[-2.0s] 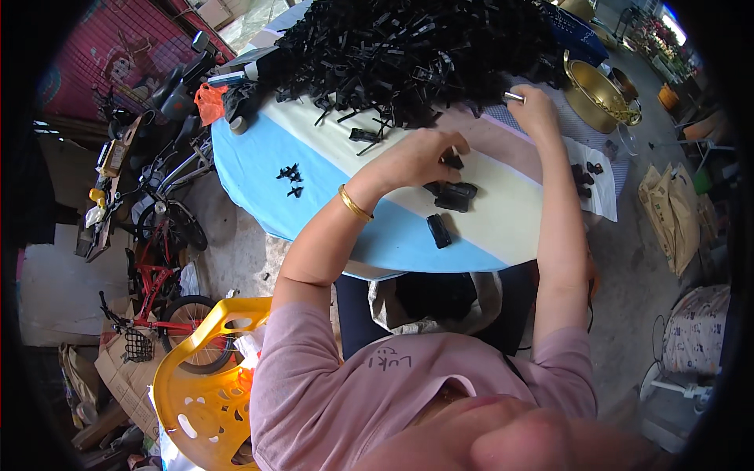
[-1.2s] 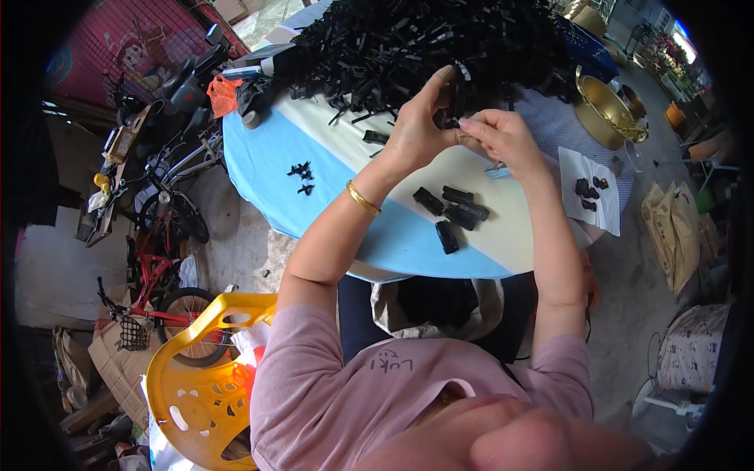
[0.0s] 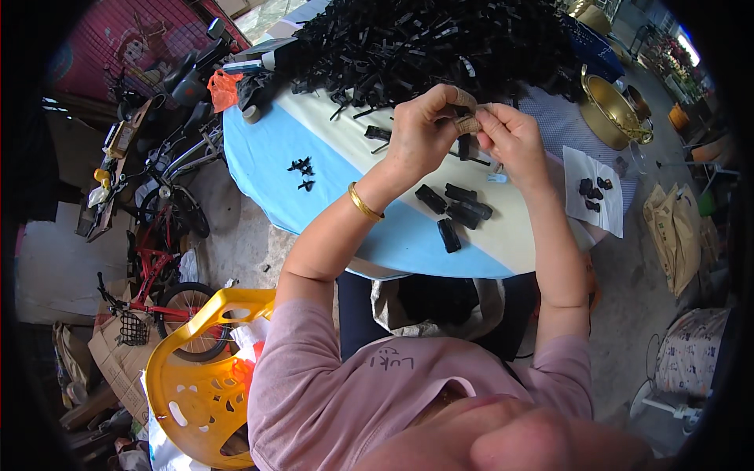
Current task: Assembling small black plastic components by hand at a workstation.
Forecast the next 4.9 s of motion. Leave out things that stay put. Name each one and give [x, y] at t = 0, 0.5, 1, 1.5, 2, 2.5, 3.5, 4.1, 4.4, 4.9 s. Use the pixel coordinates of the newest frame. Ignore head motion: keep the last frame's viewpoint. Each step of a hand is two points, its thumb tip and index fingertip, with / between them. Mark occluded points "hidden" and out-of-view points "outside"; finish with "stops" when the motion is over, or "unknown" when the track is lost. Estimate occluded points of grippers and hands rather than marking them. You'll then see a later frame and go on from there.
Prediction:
small metal tool with light blue handle: [496, 167] [512, 159] [508, 163] [501, 159] [490, 137] [510, 163] [493, 174] [514, 152] [505, 161] [506, 161]
black rectangular plastic part: [459, 112] [495, 113] [478, 120] [462, 113] [458, 140] [458, 178] stops
black rectangular plastic part: hidden hidden hidden hidden hidden [468, 104] [460, 114] [498, 112] [486, 127] [467, 106]
left hand: [472, 122]/[466, 99] [474, 129]/[470, 77] [479, 134]/[472, 122] [473, 121]/[469, 101] [458, 145]/[456, 121] [456, 116]/[443, 78] [473, 127]/[467, 106] [478, 138]/[470, 84] [474, 142]/[478, 128] [470, 117]/[459, 103]
right hand: [478, 113]/[469, 118] [501, 103]/[499, 95] [492, 117]/[481, 108] [484, 117]/[478, 122] [483, 147]/[486, 143] [478, 133]/[478, 126] [476, 119]/[468, 123] [506, 105]/[502, 96] [497, 122]/[487, 109] [494, 112]/[484, 109]

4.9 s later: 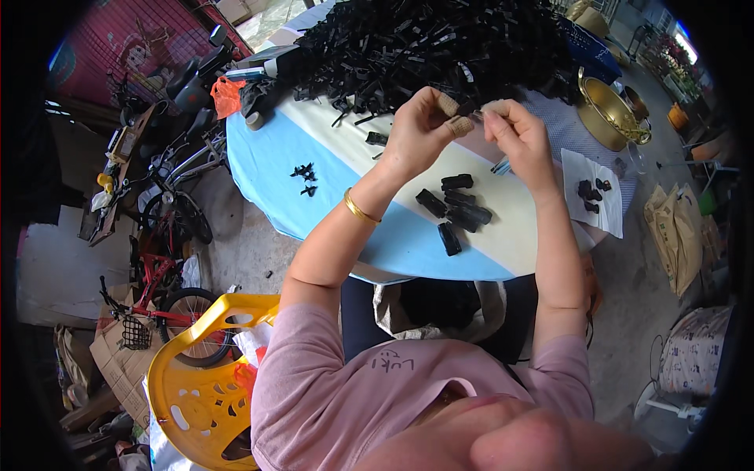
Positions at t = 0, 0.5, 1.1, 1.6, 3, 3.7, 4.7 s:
small metal tool with light blue handle: [503, 164] [494, 179] [491, 119] [478, 163] [495, 122] [497, 172] [494, 182]
black rectangular plastic part: [464, 111] [458, 119] [470, 189] [472, 196] stops
black rectangular plastic part: hidden hidden hidden [457, 105] [463, 121] [479, 144] [458, 121]
left hand: [468, 122]/[456, 108] [467, 128]/[463, 109] [480, 199]/[481, 186] [454, 118]/[460, 86] [474, 138]/[458, 86] [478, 157]/[473, 145] [476, 131]/[467, 113]
right hand: [490, 116]/[481, 113] [478, 122]/[474, 130] [486, 121]/[495, 115] [462, 136]/[462, 125] [477, 122]/[475, 112] [488, 136]/[477, 130] [477, 123]/[472, 129]

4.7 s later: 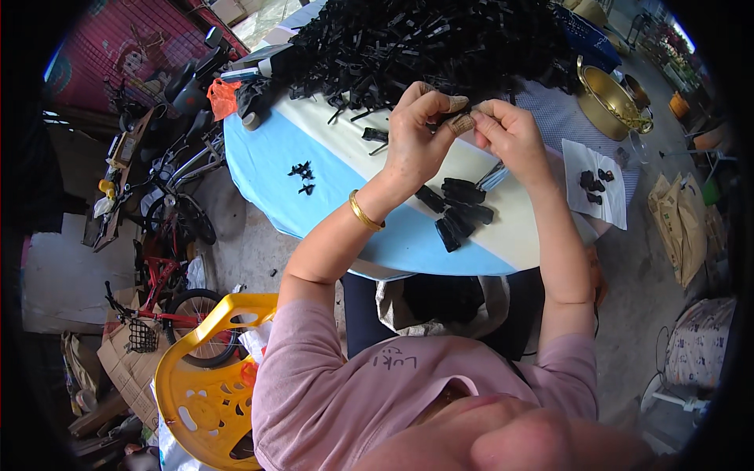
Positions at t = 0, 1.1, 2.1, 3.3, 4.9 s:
small metal tool with light blue handle: [492, 175] [516, 120] [486, 154] [492, 160] [491, 160]
black rectangular plastic part: [454, 114] [467, 168] stops
left hand: [471, 124]/[461, 106] [471, 128]/[447, 63] [473, 128]/[455, 69] [463, 112]/[449, 84] [462, 111]/[454, 95]
right hand: [473, 115]/[468, 122] [504, 86]/[507, 94] [465, 102]/[463, 99] [474, 100]/[464, 102] [472, 108]/[466, 111]

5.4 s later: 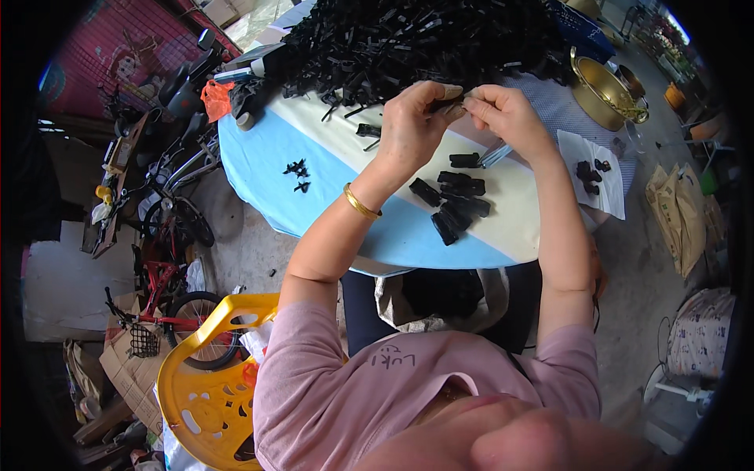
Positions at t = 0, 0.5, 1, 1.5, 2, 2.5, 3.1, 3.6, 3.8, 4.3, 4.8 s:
small metal tool with light blue handle: [496, 154] [490, 155] [484, 156] [486, 150] [489, 151] [484, 98] [490, 143] [468, 107] [496, 133] [480, 147] [480, 148]
black rectangular plastic part: [447, 102] [471, 181] stops
black rectangular plastic part: hidden hidden [451, 94] [449, 91] [444, 85] [457, 104] [443, 94] [431, 124] [441, 190] [434, 194] [434, 194]
left hand: [455, 112]/[451, 93] [473, 173]/[477, 150] [465, 118]/[452, 64] [452, 102]/[445, 81] [445, 91]/[438, 70] [457, 105]/[462, 77] [458, 106]/[452, 83] [440, 145]/[446, 116] [452, 198]/[473, 174] [447, 137]/[441, 65] [444, 100]/[436, 68]
right hand: [471, 100]/[470, 111] [519, 104]/[522, 101] [462, 103]/[459, 116] [466, 97]/[461, 104] [463, 95]/[459, 105] [462, 106]/[467, 91] [461, 100]/[452, 103] [452, 114]/[452, 109] [429, 125]/[442, 118] [447, 106]/[447, 119] [463, 92]/[455, 97]

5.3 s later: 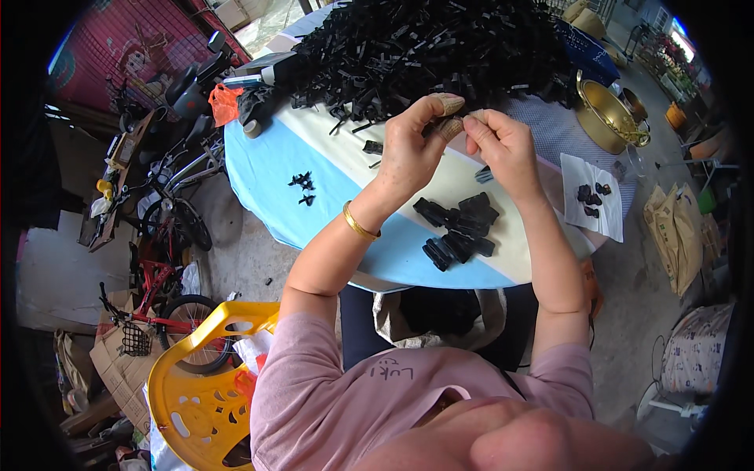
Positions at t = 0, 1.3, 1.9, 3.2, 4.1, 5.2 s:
small metal tool with light blue handle: [485, 173] [497, 169] [489, 180] [495, 153] [496, 173] [499, 164]
black rectangular plastic part: [445, 119] [454, 113] [456, 117] [427, 194] stops
black rectangular plastic part: hidden hidden hidden [459, 121] [454, 117] [479, 133]
left hand: [452, 123]/[456, 104] [464, 127]/[459, 99] [465, 130]/[464, 106] [449, 122]/[458, 106] [467, 132]/[463, 107] [463, 146]/[469, 120]
right hand: [468, 121]/[463, 130] [473, 120]/[462, 124] [471, 126]/[465, 133] [472, 131]/[472, 119] [471, 124]/[462, 124] [495, 122]/[485, 111]

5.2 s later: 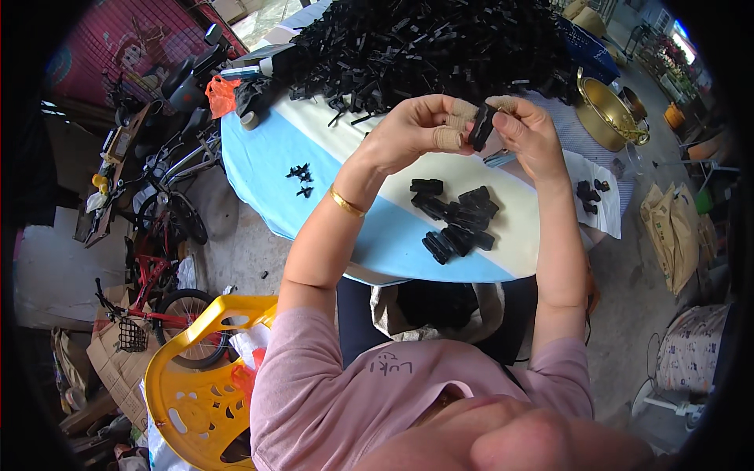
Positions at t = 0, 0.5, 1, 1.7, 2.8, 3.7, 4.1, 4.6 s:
black rectangular plastic part: [482, 126] [465, 110] [457, 117] [477, 165] stops
black rectangular plastic part: hidden hidden hidden hidden [455, 108] [454, 111] [454, 107] [484, 124]
left hand: [465, 139]/[471, 114] [470, 128]/[456, 120] [461, 126]/[455, 110] [426, 140]/[432, 136] [461, 121]/[463, 94] [463, 121]/[463, 97] [462, 118]/[454, 86] [460, 120]/[464, 112]
right hand: [498, 116]/[487, 105] [489, 115]/[477, 107] [474, 121]/[467, 126] [476, 116]/[475, 122] [474, 117]/[466, 119] [476, 121]/[469, 126] [474, 114]/[468, 112] [499, 118]/[489, 108]

